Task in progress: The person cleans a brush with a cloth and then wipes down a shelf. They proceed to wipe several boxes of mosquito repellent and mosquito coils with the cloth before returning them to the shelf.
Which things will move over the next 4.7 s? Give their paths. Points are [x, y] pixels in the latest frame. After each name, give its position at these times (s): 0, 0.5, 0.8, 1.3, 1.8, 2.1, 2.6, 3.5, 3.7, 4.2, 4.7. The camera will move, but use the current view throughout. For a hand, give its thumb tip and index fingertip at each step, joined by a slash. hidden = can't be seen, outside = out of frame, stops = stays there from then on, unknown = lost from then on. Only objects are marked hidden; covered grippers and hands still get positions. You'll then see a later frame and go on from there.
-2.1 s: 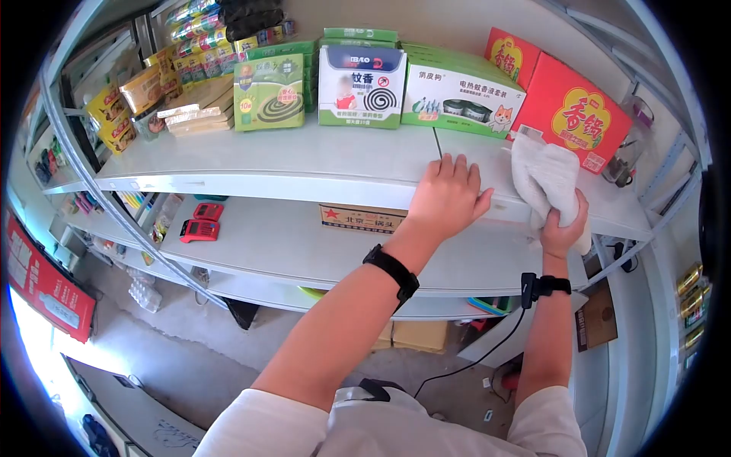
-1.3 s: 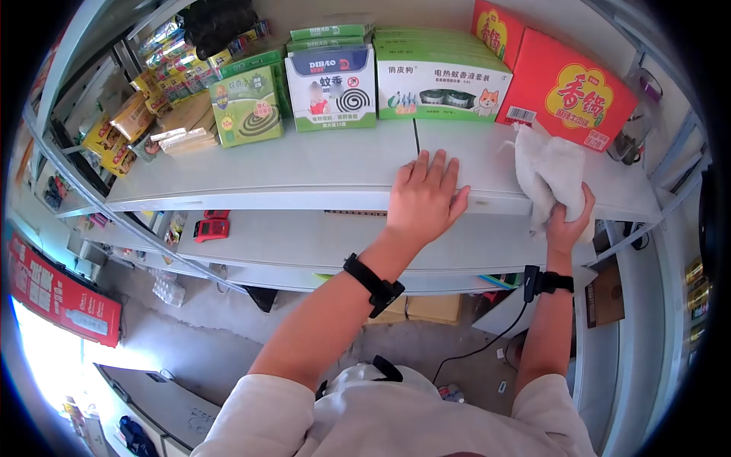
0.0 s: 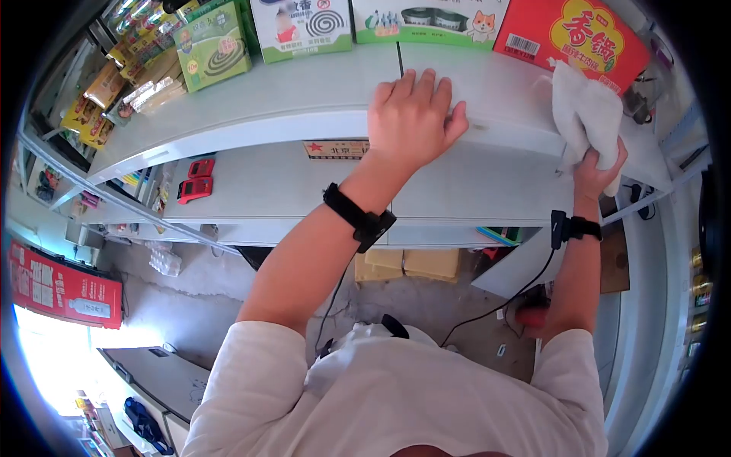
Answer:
white cloth: [587, 117] [583, 111] [581, 107] [584, 123] [584, 120] [581, 108] [583, 109] [492, 63] [490, 67] [535, 84] [550, 93]
left hand: [452, 104]/[444, 87] [450, 104]/[440, 95] [454, 101]/[445, 95] [454, 98]/[451, 91] [454, 106]/[445, 94] [452, 102]/[434, 106] [454, 112]/[434, 103] [455, 121]/[436, 100] [454, 121]/[437, 97] [454, 118]/[445, 99] [454, 116]/[456, 95]
right hand: [594, 142]/[612, 132] [593, 135]/[610, 127] [589, 131]/[606, 125] [586, 133]/[606, 128] [585, 130]/[605, 124] [589, 131]/[605, 124] [589, 120]/[607, 113] [504, 91]/[520, 66] [505, 88]/[523, 64] [545, 95]/[575, 81] [561, 100]/[583, 83]

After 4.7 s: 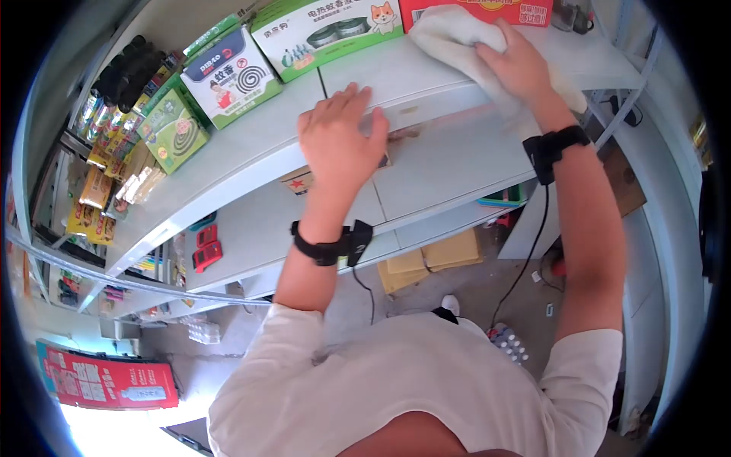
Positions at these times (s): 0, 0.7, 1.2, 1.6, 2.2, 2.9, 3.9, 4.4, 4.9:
white cloth: [466, 46] [465, 52] [471, 53] [470, 52] [474, 47] [500, 41] [411, 240] [514, 161] [455, 165]
green and white mosquito repellent box with cartoon dog: [328, 32] [328, 32] [338, 28] [346, 25] [341, 11] [334, 145] [306, 183] [396, 171] [355, 181]
left hand: [374, 111]/[370, 92] [304, 39]/outside [295, 39]/[274, 10] [303, 51]/[290, 13] [302, 57]/[262, 27] [273, 223]/[230, 187] [272, 269]/[255, 233] [351, 268]/[323, 220] [332, 259]/[305, 226]
right hand: [477, 47]/[493, 20] [482, 55]/[488, 33] [490, 62]/[496, 39] [490, 62]/[499, 39] [492, 65]/[503, 37] [484, 86]/[476, 61] [380, 258]/[388, 223] [464, 205]/[458, 180] [423, 206]/[421, 177]

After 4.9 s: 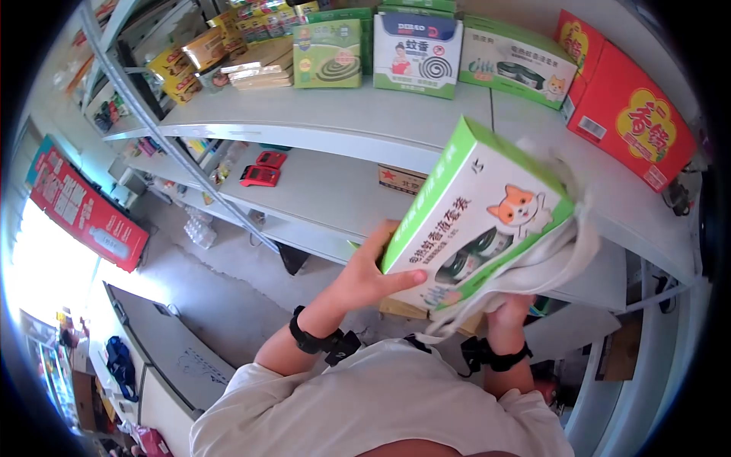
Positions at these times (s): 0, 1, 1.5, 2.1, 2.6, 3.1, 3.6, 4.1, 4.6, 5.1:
white cloth: [543, 260] [466, 290] [577, 370] [533, 324] [555, 306] [622, 294] [587, 319] [581, 343] [565, 343] [380, 358]
green and white mosquito repellent box with cartoon dog: [474, 223] [348, 296] [418, 346] [428, 363] [491, 365] [528, 381] [448, 316] [427, 283] [426, 277] [484, 343]
left hand: [425, 276]/[413, 230] [309, 315]/[294, 264] [348, 356]/[323, 246] [414, 367]/[443, 382] [470, 366]/[516, 370] [482, 388]/[496, 394] [385, 321]/[361, 231] [333, 274]/[350, 220] [400, 314]/[406, 286] [398, 331]/[430, 319]
right hand: [502, 276]/[510, 251] [444, 342]/[484, 284] [514, 391]/[529, 373] [514, 365]/[562, 316] [525, 345]/[553, 303] [581, 342]/[580, 310] [520, 367]/[545, 334] [519, 382]/[532, 341] [517, 353]/[564, 336] [389, 393]/[415, 369]

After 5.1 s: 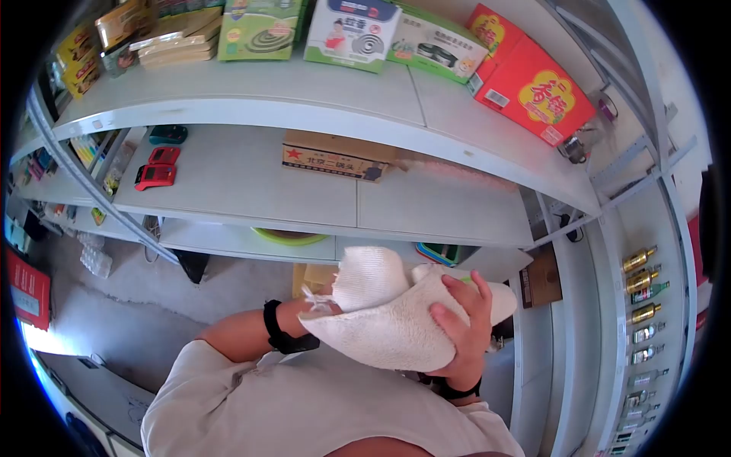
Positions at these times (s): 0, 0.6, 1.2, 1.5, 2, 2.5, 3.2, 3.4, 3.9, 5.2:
white cloth: [388, 314] [543, 307] [457, 289] [470, 227] [467, 252] [476, 241] [498, 193] [514, 152] [477, 143] [468, 133]
green and white mosquito repellent box with cartoon dog: [457, 276] [460, 295] [412, 257] [394, 270] [435, 132] [498, 123] [470, 131] [488, 82] [455, 75] [444, 62]
blue and white mosquito coil box: [353, 33] [353, 33] [353, 33] [353, 33] [353, 33] [353, 33] [353, 33] [353, 33] [353, 33] [364, 49]
left hand: [376, 291]/[396, 272] [438, 315]/[453, 258] [403, 232]/[429, 243] [381, 244]/[405, 250] [449, 137]/[399, 82] [522, 153]/[501, 62] [456, 109]/[441, 79] [468, 57]/[451, 30] [418, 66]/[432, 31] [368, 64]/[369, 44]
right hand: [407, 345]/[433, 306] [511, 328]/[523, 308] [427, 324]/[451, 277] [436, 273]/[450, 234] [456, 265]/[474, 225] [511, 211]/[488, 189] [540, 169]/[526, 146] [559, 133]/[538, 110] [506, 103]/[502, 95] [500, 110]/[491, 105]

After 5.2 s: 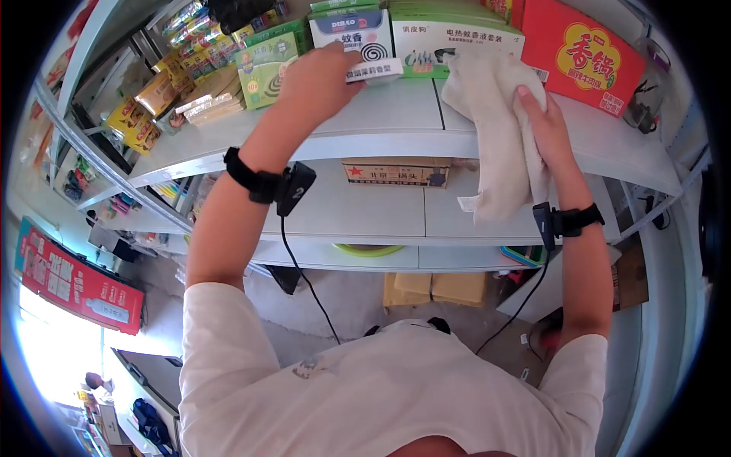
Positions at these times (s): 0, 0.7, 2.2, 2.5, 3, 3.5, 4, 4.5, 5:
white cloth: [497, 123] [313, 187] [585, 230] [610, 244] [599, 235] [482, 289] [463, 264] [444, 265] [410, 312]
blue and white mosquito coil box: [356, 69] hidden [553, 246] [603, 248] [585, 253] [467, 341] [171, 403] [249, 348] [315, 339]
left hand: [362, 83]/[356, 63] [324, 244]/[319, 193] [469, 285]/[479, 212] [509, 285]/[526, 221] [541, 266]/[523, 222] [448, 311]/[460, 285] [317, 333]/[198, 315] [321, 329]/[284, 296] [345, 307]/[344, 301]
right hand: [521, 88]/[517, 83] [325, 259]/[342, 192] [553, 273]/[576, 217] [573, 271]/[591, 232] [578, 255]/[607, 226] [513, 311]/[511, 250] [389, 277]/[411, 200] [398, 293]/[426, 220] [422, 312]/[433, 271]

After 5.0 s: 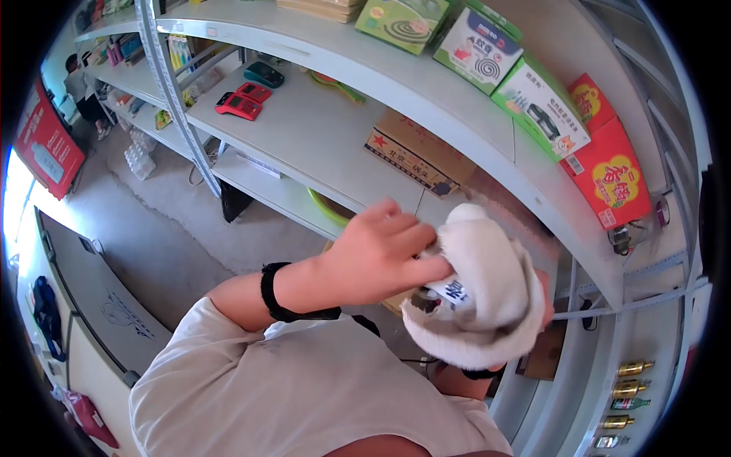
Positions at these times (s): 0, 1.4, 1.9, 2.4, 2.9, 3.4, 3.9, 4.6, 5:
white cloth: [480, 291] [547, 258] [541, 249] [550, 266] [557, 288] [553, 318] [535, 315] [490, 274] [456, 274]
blue and white mosquito coil box: [450, 290] [519, 209] [513, 214] [513, 247] [543, 126] [482, 60] stops
left hand: [418, 266]/[443, 261] [512, 220]/[503, 173] [507, 214]/[495, 192] [504, 249]/[498, 239] [518, 119]/[512, 104] [467, 53]/[458, 54] [465, 67]/[424, 60] [395, 23]/outside [388, 19]/[384, 1]
right hand: [491, 294]/[517, 265] [515, 260]/[536, 250] [550, 250]/[537, 237] [546, 269]/[547, 255] [554, 295]/[560, 286] [551, 325]/[557, 316] [537, 323]/[545, 313] [486, 281]/[504, 273] [456, 274]/[481, 271]

